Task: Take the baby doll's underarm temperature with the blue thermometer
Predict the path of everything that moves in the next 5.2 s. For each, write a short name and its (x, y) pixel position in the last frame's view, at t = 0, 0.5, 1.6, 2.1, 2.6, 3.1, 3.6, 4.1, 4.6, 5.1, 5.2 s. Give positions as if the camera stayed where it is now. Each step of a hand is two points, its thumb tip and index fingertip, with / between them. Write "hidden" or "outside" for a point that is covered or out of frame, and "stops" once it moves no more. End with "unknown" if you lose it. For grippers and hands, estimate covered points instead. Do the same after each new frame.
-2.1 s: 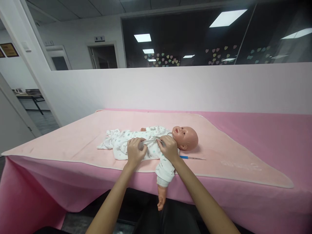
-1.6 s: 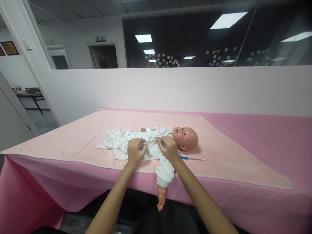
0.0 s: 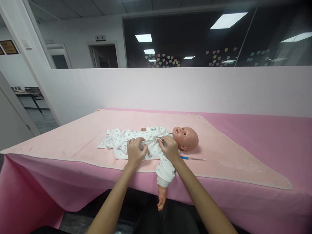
blue-tipped thermometer: (192, 159) (192, 159) (192, 159) (192, 159) (192, 161) (185, 146) hidden hidden hidden hidden hidden
left hand: (144, 145)/(145, 143) (143, 144)/(145, 143) (136, 144)/(138, 139) (160, 138)/(160, 136) (150, 124)/(147, 129) (156, 118)/(154, 119) (157, 122)/(156, 122) (141, 123)/(149, 122) (155, 123)/(154, 123) (156, 128)/(151, 133) (155, 127)/(151, 133)
right hand: (160, 140)/(161, 143) (160, 140)/(161, 144) (164, 141)/(161, 141) (186, 154)/(181, 153) (201, 161)/(198, 161) (196, 151)/(192, 151) (159, 126)/(161, 125) (164, 127)/(165, 127) (182, 127)/(179, 128) (192, 128)/(182, 131) (192, 129)/(182, 131)

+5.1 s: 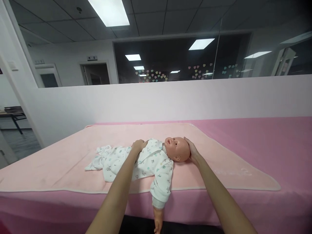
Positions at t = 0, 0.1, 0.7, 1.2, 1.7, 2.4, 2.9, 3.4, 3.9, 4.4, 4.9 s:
right hand: (183, 138)/(175, 141) (184, 139)/(175, 142) (184, 138)/(175, 142) (185, 139)/(174, 141) (189, 138)/(180, 140) (188, 140)/(181, 140) (184, 140)/(176, 141) (195, 141)/(188, 139) (186, 139)/(178, 141) stops

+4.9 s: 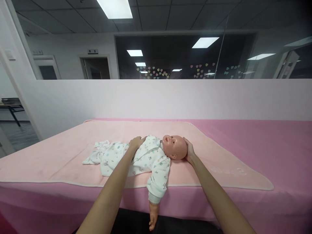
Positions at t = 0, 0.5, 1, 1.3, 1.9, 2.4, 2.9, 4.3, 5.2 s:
left hand: (147, 136)/(142, 142) (147, 137)/(142, 142) (147, 136)/(142, 141) (147, 136)/(142, 141) (147, 136)/(143, 141) (147, 137)/(143, 141) (144, 134)/(145, 135) (147, 133)/(151, 134) (161, 149)/(162, 147)
right hand: (183, 138)/(174, 139) (187, 138)/(182, 137) (188, 137)/(179, 138) (185, 138)/(177, 138) (185, 138)/(176, 139) (183, 138)/(174, 139) (183, 138)/(174, 139) (157, 139)/(158, 143) (162, 142)/(158, 141)

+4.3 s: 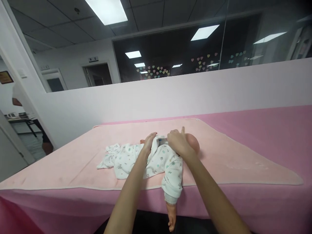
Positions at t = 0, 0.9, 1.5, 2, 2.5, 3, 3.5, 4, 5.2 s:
blue-tipped thermometer: hidden (158, 139) (201, 165) stops
left hand: (155, 133)/(158, 133) (171, 148)/(171, 146) (169, 143)/(167, 145) (162, 137)/(161, 140) (166, 143)/(167, 142) (166, 143)/(168, 143) (165, 145)/(167, 141) stops
right hand: (166, 138)/(167, 143) (172, 142)/(168, 140) (215, 169)/(212, 166) (163, 148)/(163, 148) (169, 147)/(167, 146) (168, 146)/(166, 144) (167, 146)/(167, 144) (169, 146)/(168, 143) (167, 147)/(166, 147)

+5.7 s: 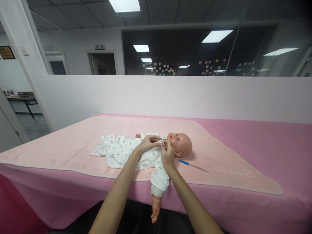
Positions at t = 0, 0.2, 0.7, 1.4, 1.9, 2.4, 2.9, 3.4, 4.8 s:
left hand: (161, 145)/(162, 140) (161, 145)/(162, 140) (162, 145)/(162, 142) (161, 142)/(162, 140) (160, 142)/(161, 140) (160, 142)/(161, 140) (154, 149)/(158, 140) (144, 145)/(148, 143) (148, 149)/(149, 149)
right hand: (163, 144)/(162, 144) (163, 144)/(162, 144) (165, 144)/(162, 143) (162, 145)/(162, 143) (162, 144)/(160, 144) (162, 144)/(160, 143) (158, 146)/(154, 143) (150, 147)/(149, 147) (153, 147)/(149, 147)

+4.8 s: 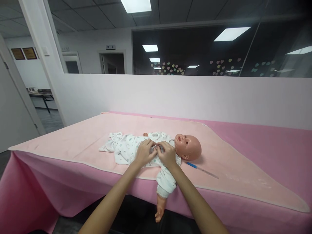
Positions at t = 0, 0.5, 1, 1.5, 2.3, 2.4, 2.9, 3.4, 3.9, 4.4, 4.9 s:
left hand: (154, 148)/(156, 148) (155, 147)/(156, 146) (155, 147)/(156, 147) (151, 152)/(155, 147) (139, 148)/(142, 147) (139, 148)/(142, 147) (144, 152)/(144, 150) (144, 152)/(145, 150) (143, 152)/(145, 151) (140, 150)/(139, 155) (143, 150)/(144, 150)
right hand: (160, 147)/(156, 146) (159, 146)/(156, 146) (160, 146)/(157, 145) (161, 146)/(157, 146) (147, 153)/(145, 151) (146, 153)/(144, 151) (147, 150)/(145, 152) (149, 151)/(144, 150) (149, 150)/(145, 150) (150, 148)/(147, 149) (150, 148)/(147, 149)

